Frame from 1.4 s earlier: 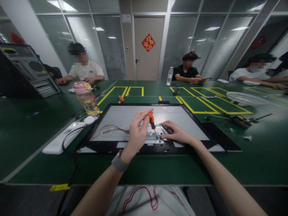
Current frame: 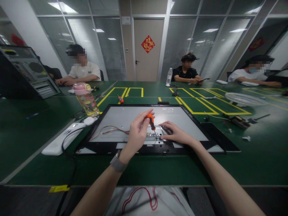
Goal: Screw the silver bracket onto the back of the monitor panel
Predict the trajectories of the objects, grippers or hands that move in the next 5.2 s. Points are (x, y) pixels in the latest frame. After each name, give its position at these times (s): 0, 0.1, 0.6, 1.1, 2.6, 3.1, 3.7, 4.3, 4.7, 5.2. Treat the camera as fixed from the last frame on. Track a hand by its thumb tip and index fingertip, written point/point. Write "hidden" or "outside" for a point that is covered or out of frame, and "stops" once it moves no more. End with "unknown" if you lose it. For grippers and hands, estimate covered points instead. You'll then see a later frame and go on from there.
orange and black screwdriver: (152, 124) (151, 124) (150, 123) (151, 125) (152, 124) (151, 125) (150, 123) (150, 124) (141, 120) (139, 121)
left hand: (149, 119)/(153, 111) (150, 118)/(152, 112) (148, 118)/(152, 111) (151, 120)/(153, 113) (151, 122)/(154, 113) (151, 120)/(153, 114) (148, 119)/(151, 110) (150, 120)/(151, 111) (140, 113)/(134, 105) (143, 115)/(138, 109)

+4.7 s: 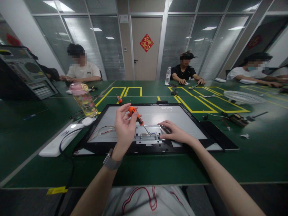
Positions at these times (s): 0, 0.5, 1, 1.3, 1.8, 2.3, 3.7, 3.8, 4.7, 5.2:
left hand: (137, 113)/(132, 105) (141, 115)/(136, 109) (140, 115)/(136, 109) (143, 117)/(139, 110) (134, 111)/(137, 113) (133, 111)/(138, 111) (133, 110)/(137, 108) (134, 111)/(138, 107) (135, 112)/(136, 106) (133, 110)/(137, 106)

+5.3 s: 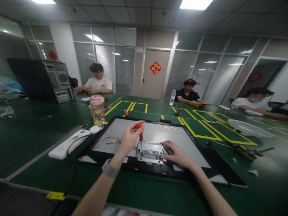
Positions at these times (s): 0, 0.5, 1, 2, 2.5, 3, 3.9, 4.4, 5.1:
orange and black screwdriver: (141, 136) (141, 135) (142, 135) (144, 137) (150, 138) (153, 140) (159, 141) (156, 141) (157, 143)
left hand: (143, 127)/(144, 123) (143, 127)/(145, 123) (143, 128)/(146, 122) (147, 133)/(150, 125) (152, 135)/(150, 126) (154, 137)/(154, 129) (162, 133)/(165, 131) (158, 135)/(160, 131) (156, 133)/(160, 132)

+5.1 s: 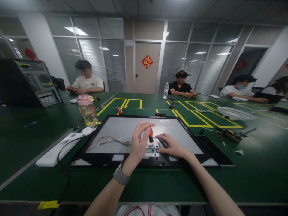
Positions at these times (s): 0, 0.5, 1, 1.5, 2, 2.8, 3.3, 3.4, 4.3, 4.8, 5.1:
left hand: (149, 128)/(154, 126) (150, 129)/(154, 129) (148, 128)/(152, 126) (147, 127)/(152, 127) (147, 127)/(152, 127) (146, 127)/(152, 126) (147, 127)/(151, 128) (149, 128)/(151, 128) (147, 129)/(149, 119) (151, 130)/(153, 121) (151, 129)/(153, 125)

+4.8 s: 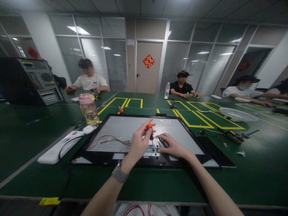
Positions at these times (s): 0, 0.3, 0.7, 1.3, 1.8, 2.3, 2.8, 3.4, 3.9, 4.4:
orange and black screwdriver: (151, 135) (150, 136) (150, 136) (150, 134) (150, 134) (152, 134) (154, 132) (157, 130) (154, 132) (152, 135)
left hand: (151, 129)/(153, 121) (151, 129)/(154, 124) (151, 129)/(153, 124) (148, 126)/(152, 122) (148, 126)/(152, 122) (148, 129)/(153, 121) (155, 136)/(160, 124) (156, 136)/(161, 125) (157, 139)/(162, 125) (149, 131)/(154, 122)

